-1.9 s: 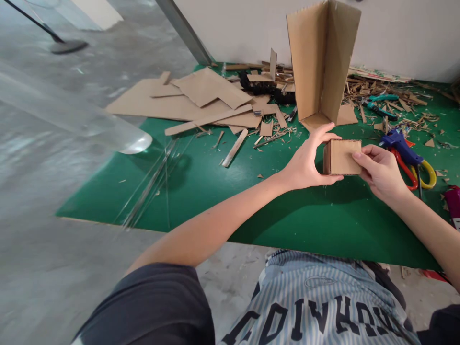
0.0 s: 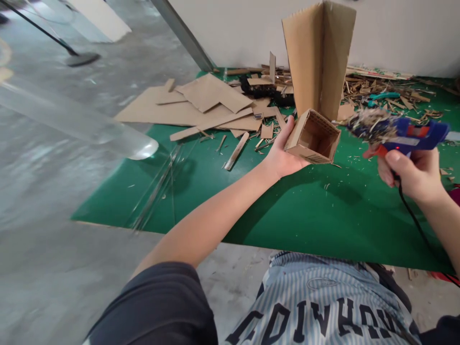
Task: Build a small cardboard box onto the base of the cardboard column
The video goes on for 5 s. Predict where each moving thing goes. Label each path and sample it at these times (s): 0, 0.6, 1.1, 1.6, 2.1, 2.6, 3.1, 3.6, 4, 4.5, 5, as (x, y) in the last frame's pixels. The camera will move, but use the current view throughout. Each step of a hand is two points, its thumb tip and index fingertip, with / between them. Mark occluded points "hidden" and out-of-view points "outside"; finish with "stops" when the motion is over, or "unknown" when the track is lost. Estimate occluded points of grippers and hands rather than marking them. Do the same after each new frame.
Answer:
small cardboard box: (313, 137) (313, 151) (313, 151) (312, 152) (312, 152) (311, 152) (313, 153) (313, 152) (313, 150) stops
blue hot glue gun: (402, 134) (337, 175) (338, 177) (337, 176) (329, 175) (328, 173) (334, 176) (334, 175) (335, 173) (334, 172) (333, 171)
left hand: (290, 119)/(328, 125) (303, 120)/(326, 128) (301, 125)/(310, 139) (301, 122)/(310, 139) (304, 126)/(317, 141) (305, 127)/(318, 136) (301, 124)/(314, 133) (300, 122)/(317, 127) (302, 122)/(318, 127) (300, 118)/(319, 127) (299, 117)/(320, 127)
right hand: (380, 153)/(376, 155) (348, 176)/(344, 164) (355, 174)/(347, 167) (355, 172)/(349, 166) (349, 172)/(352, 168) (353, 167)/(357, 173) (360, 175)/(368, 182) (359, 172)/(361, 175) (362, 173)/(364, 178) (357, 171)/(361, 174) (357, 168)/(360, 171)

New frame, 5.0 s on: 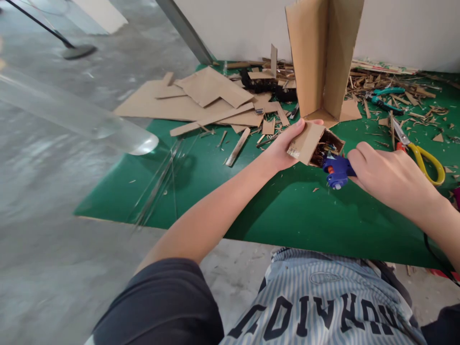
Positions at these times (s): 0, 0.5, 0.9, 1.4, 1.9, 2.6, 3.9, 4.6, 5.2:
small cardboard box: (314, 144) (309, 143) (307, 142) (306, 143) (305, 145) (306, 143) (306, 138) (308, 125) (317, 141)
blue hot glue gun: (336, 168) (332, 170) (333, 166) (324, 160) (324, 159) (327, 156) (338, 150) (371, 147) (346, 158)
left hand: (301, 112)/(323, 123) (301, 109)/(324, 124) (302, 112)/(326, 123) (304, 114)/(328, 127) (303, 113)/(326, 132) (300, 112)/(323, 133) (303, 114)/(321, 128) (291, 103)/(307, 109) (305, 116)/(316, 114)
right hand: (361, 166)/(363, 168) (353, 167)/(360, 167) (353, 162)/(360, 158) (347, 155)/(341, 137) (342, 155)/(341, 140) (346, 155)/(346, 142) (362, 145)/(369, 154) (363, 159)/(365, 151) (352, 158)/(350, 152)

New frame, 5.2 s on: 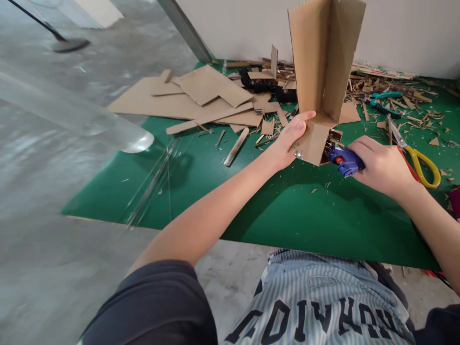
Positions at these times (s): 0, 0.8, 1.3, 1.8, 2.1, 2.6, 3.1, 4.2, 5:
small cardboard box: (316, 143) (311, 135) (325, 131) (330, 141) (331, 146) (330, 144) (330, 141) (329, 137) (329, 143)
blue hot glue gun: (345, 160) (358, 162) (397, 136) (382, 142) (375, 148) (375, 146) (379, 143) (383, 142) (376, 148)
left hand: (305, 117)/(316, 116) (299, 111)/(306, 108) (327, 151)/(312, 99) (332, 159)/(321, 106) (334, 165)/(323, 109) (328, 174)/(316, 104) (326, 170)/(312, 104) (325, 167)/(310, 101) (326, 172)/(317, 105)
right hand: (351, 160)/(349, 154) (368, 162)/(366, 154) (372, 143)/(380, 152) (358, 154)/(365, 159) (354, 158)/(369, 168) (355, 157)/(366, 164) (360, 154)/(375, 163) (365, 150)/(383, 160) (358, 157)/(376, 164)

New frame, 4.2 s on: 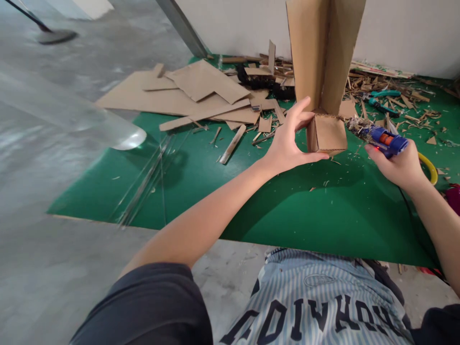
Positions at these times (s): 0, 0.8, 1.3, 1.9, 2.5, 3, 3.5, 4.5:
small cardboard box: (327, 135) (328, 141) (326, 142) (321, 140) (321, 139) (319, 138) (316, 136) (311, 129)
blue hot glue gun: (382, 140) (375, 146) (373, 148) (380, 146) (378, 144) (381, 142) (379, 142) (373, 147)
left hand: (323, 165)/(308, 98) (325, 171)/(316, 102) (328, 170)/(319, 103) (326, 167)/(323, 108) (324, 162)/(329, 110) (324, 158)/(327, 109) (324, 156)/(325, 106) (319, 151)/(317, 102)
right hand: (364, 149)/(382, 158) (356, 156)/(375, 162) (354, 159)/(366, 164) (358, 158)/(365, 163) (359, 154)/(371, 164) (361, 152)/(371, 163) (361, 154)/(375, 166) (357, 158)/(374, 168)

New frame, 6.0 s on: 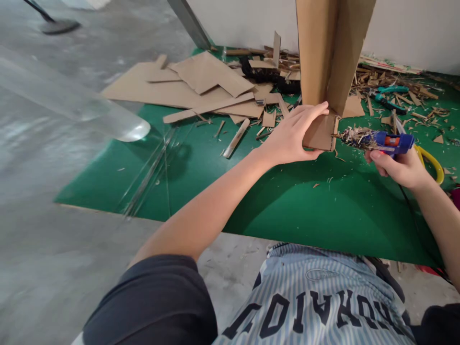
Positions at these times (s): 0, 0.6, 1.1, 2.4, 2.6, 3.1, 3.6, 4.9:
blue hot glue gun: (383, 143) (380, 145) (381, 143) (375, 147) (373, 147) (372, 149) (372, 147) hidden
left hand: (326, 156)/(331, 103) (323, 148)/(322, 96) (324, 149)/(324, 102) (324, 151)/(324, 108) (323, 148)/(323, 107) (321, 147)/(324, 110) (322, 149)/(325, 112) (317, 146)/(326, 113)
right hand: (367, 153)/(373, 163) (364, 157)/(373, 166) (367, 154)/(373, 164) (362, 158)/(371, 167) stops

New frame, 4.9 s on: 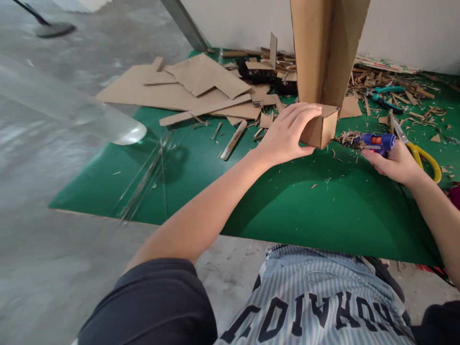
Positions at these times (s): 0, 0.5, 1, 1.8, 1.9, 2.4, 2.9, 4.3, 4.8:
small cardboard box: (320, 127) (320, 127) (317, 115) (310, 109) (310, 109) (325, 144) (328, 153) (268, 81) (316, 112)
blue hot glue gun: hidden hidden (379, 131) (360, 143) (360, 142) (366, 140) stops
left hand: (314, 147)/(323, 114) (317, 148)/(323, 113) (318, 137)/(308, 93) (291, 102)/(311, 106) (291, 102)/(311, 108) (314, 134)/(320, 139) (324, 151)/(330, 138) (258, 79)/(246, 75) (320, 137)/(300, 78)

